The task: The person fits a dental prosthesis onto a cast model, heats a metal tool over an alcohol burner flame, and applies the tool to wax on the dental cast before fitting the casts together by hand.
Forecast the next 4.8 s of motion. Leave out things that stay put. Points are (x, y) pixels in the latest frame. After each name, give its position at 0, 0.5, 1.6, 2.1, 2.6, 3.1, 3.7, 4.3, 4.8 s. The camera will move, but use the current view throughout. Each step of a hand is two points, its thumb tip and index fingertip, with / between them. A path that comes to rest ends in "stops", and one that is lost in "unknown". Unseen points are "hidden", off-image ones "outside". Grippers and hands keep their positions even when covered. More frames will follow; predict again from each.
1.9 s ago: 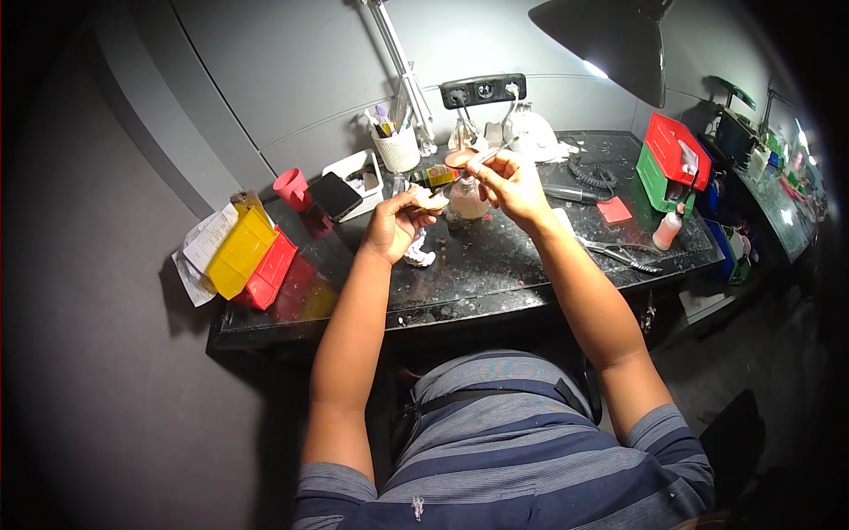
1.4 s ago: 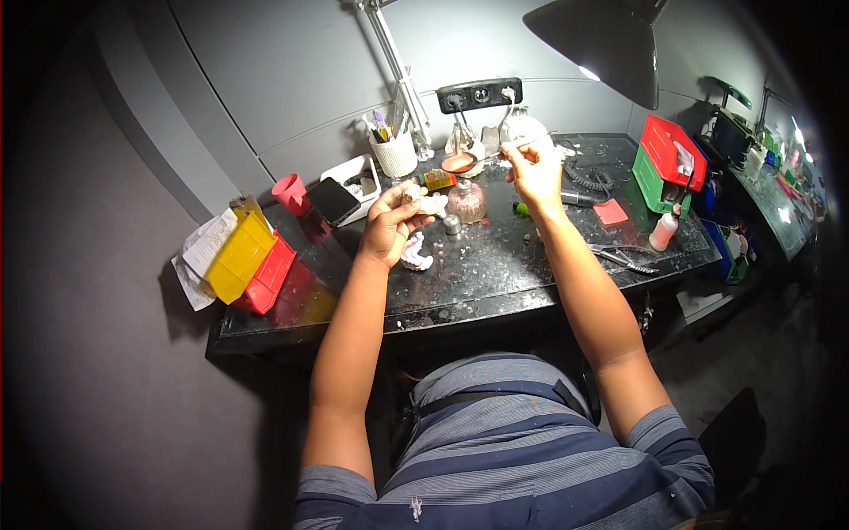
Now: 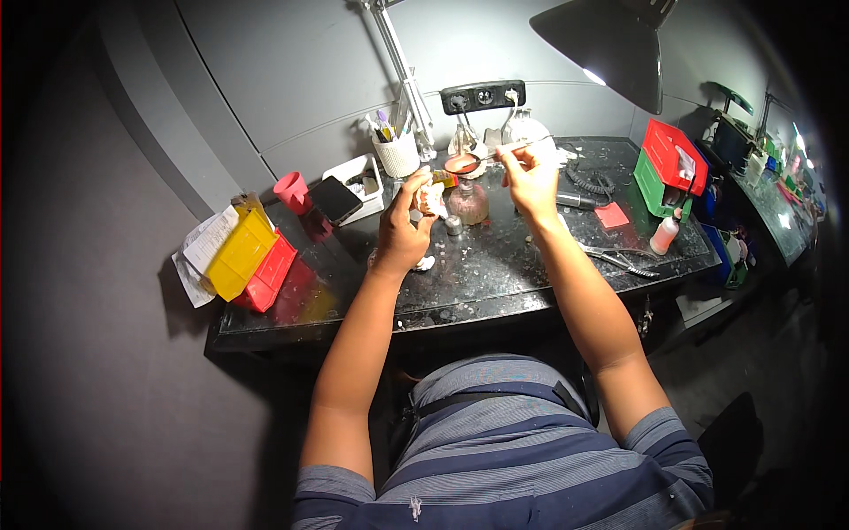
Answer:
thin metal wax tool: (511, 150) (505, 152) (511, 150) (481, 166) (476, 171) (513, 151) (477, 171) (509, 152) (490, 162)
left hand: (433, 210)/(428, 174) (433, 212)/(429, 176) (437, 211)/(431, 174) (438, 214)/(432, 174) (439, 215)/(432, 174) (441, 214)/(429, 174) (442, 217)/(431, 176) (422, 190)/(426, 191) (425, 192)/(437, 200)
right hand: (495, 148)/(496, 156) (490, 151)/(492, 162) (500, 147)/(503, 155) (476, 163)/(478, 172) (468, 169)/(474, 178) (499, 148)/(503, 156) (471, 171)/(476, 179) (498, 150)/(502, 157) (481, 159)/(482, 169)

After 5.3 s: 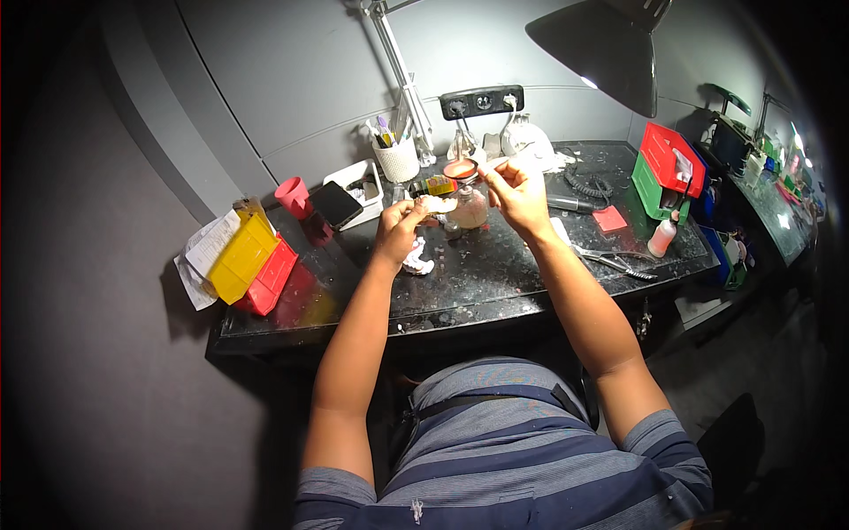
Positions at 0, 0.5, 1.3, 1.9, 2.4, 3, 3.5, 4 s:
thin metal wax tool: (491, 166) (508, 158) (491, 169) (521, 166) stops
left hand: (422, 197)/(434, 205) (432, 202)/(422, 189) (427, 198)/(416, 188) (419, 196)/(421, 185) (421, 197)/(422, 185) (430, 211)/(432, 189) stops
right hand: (482, 164)/(481, 172) (497, 156)/(501, 164) (482, 166)/(483, 175) (509, 156)/(508, 167) stops

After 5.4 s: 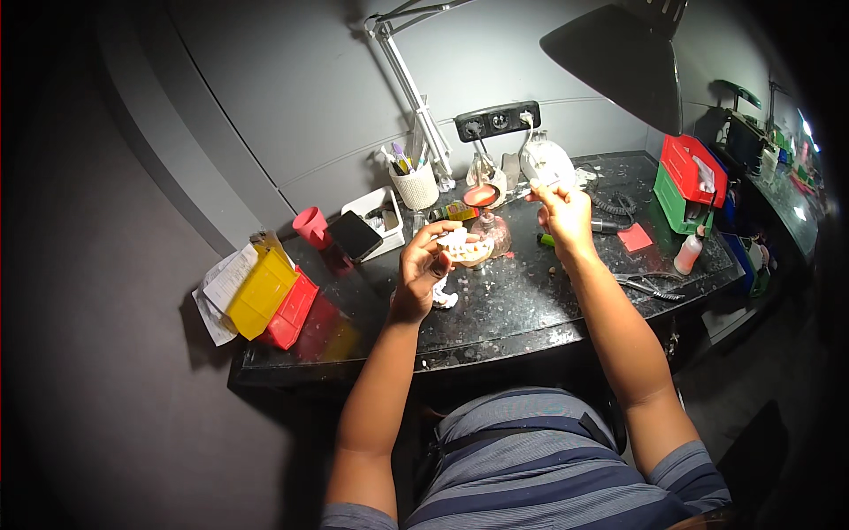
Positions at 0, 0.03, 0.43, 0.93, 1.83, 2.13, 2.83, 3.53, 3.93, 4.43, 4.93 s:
dental cast with wax prosthesis: (467, 246) (467, 247) (466, 247) (396, 224) (427, 228) (431, 227) (442, 227) stops
thin metal wax tool: (543, 189) (543, 190) (542, 190) (538, 190) (540, 182) (536, 182) (524, 191) (498, 205) (533, 183) (517, 192) (497, 203)
left hand: (450, 249)/(458, 222) (450, 249)/(458, 222) (448, 250)/(455, 221) (415, 230)/(382, 198) (430, 235)/(410, 202) (424, 231)/(410, 202) (443, 239)/(434, 210) (449, 242)/(444, 216) stops
right hand: (532, 182)/(535, 193) (533, 182)/(535, 193) (534, 180)/(536, 193) (521, 187)/(523, 194) (531, 174)/(526, 177) (526, 177)/(523, 181) (525, 181)/(519, 187) (498, 202)/(492, 204) (523, 178)/(520, 183) (512, 189)/(507, 198) (496, 199)/(493, 204)

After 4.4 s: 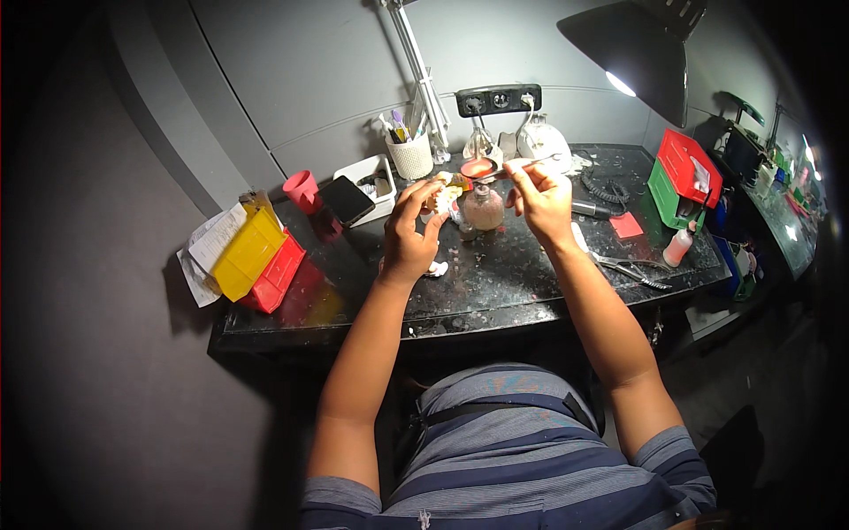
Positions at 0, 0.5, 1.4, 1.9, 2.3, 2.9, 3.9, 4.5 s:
thin metal wax tool: (515, 167) (495, 176) (504, 172) (490, 177) (533, 158) (494, 175) (526, 161) (494, 176)
left hand: (440, 210)/(437, 183) (441, 211)/(438, 182) (444, 210)/(438, 182) (445, 211)/(438, 181) (444, 210)/(435, 182) (444, 210)/(435, 182) (424, 193)/(429, 191) (425, 192)/(433, 204)
right hand: (511, 164)/(505, 172) (494, 172)/(490, 177) (503, 169)/(498, 177) (492, 176)/(487, 178) (523, 153)/(519, 161) (497, 169)/(494, 178) (519, 156)/(516, 164) (495, 170)/(492, 178)

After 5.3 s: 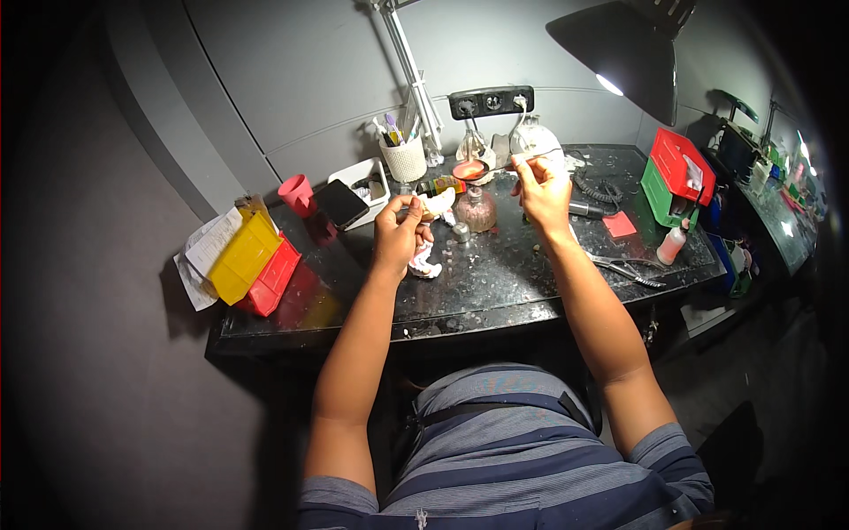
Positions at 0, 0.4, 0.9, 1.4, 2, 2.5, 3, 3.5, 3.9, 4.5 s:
thin metal wax tool: (520, 162) (506, 166) (490, 176) (520, 159) (503, 167) (485, 177) (517, 161) (525, 160) stops
right hand: (515, 156)/(511, 163) (505, 161)/(501, 171) (491, 170)/(489, 179) (514, 156)/(509, 164) (500, 164)/(497, 174) (487, 170)/(485, 179) (511, 157)/(506, 165) (518, 155)/(515, 162) stops

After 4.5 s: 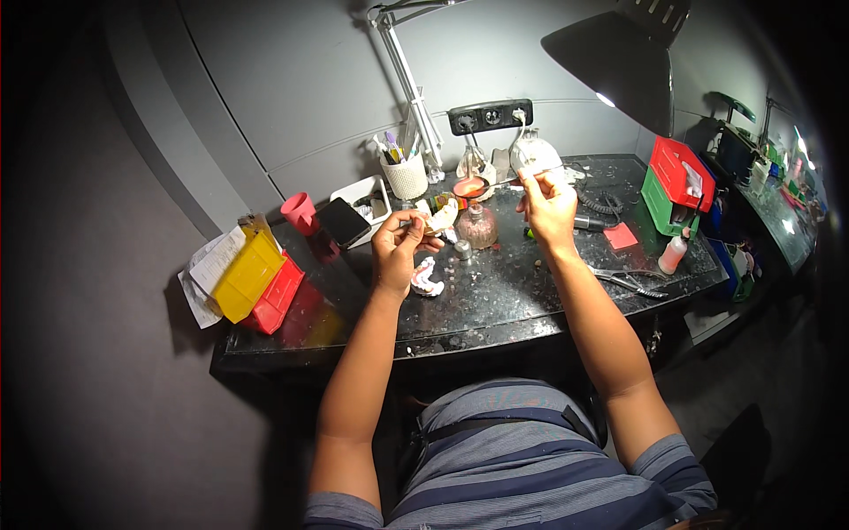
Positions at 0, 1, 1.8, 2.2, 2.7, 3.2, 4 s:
dental cast with wax prosthesis: (440, 216) (439, 221) (429, 218) (409, 215) (403, 227) (443, 234) (470, 241)
thin metal wax tool: (528, 175) (529, 177) (522, 255) (522, 255) (522, 255) (522, 255) hidden
white plaster dental cast: (567, 255) (567, 255) (567, 255) (567, 255) (568, 241) (538, 227) (491, 245)
left hand: (417, 215)/(424, 214) (413, 212)/(427, 212) (401, 211)/(417, 206) (388, 210)/(394, 192) (377, 207)/(404, 206) (457, 252)/(443, 206) (490, 271)/(471, 208)
right hand: (521, 171)/(518, 176) (523, 169)/(519, 177) (526, 202)/(545, 219) (586, 228)/(588, 202) (563, 228)/(560, 227) (547, 210)/(522, 193) (495, 254)/(492, 215)

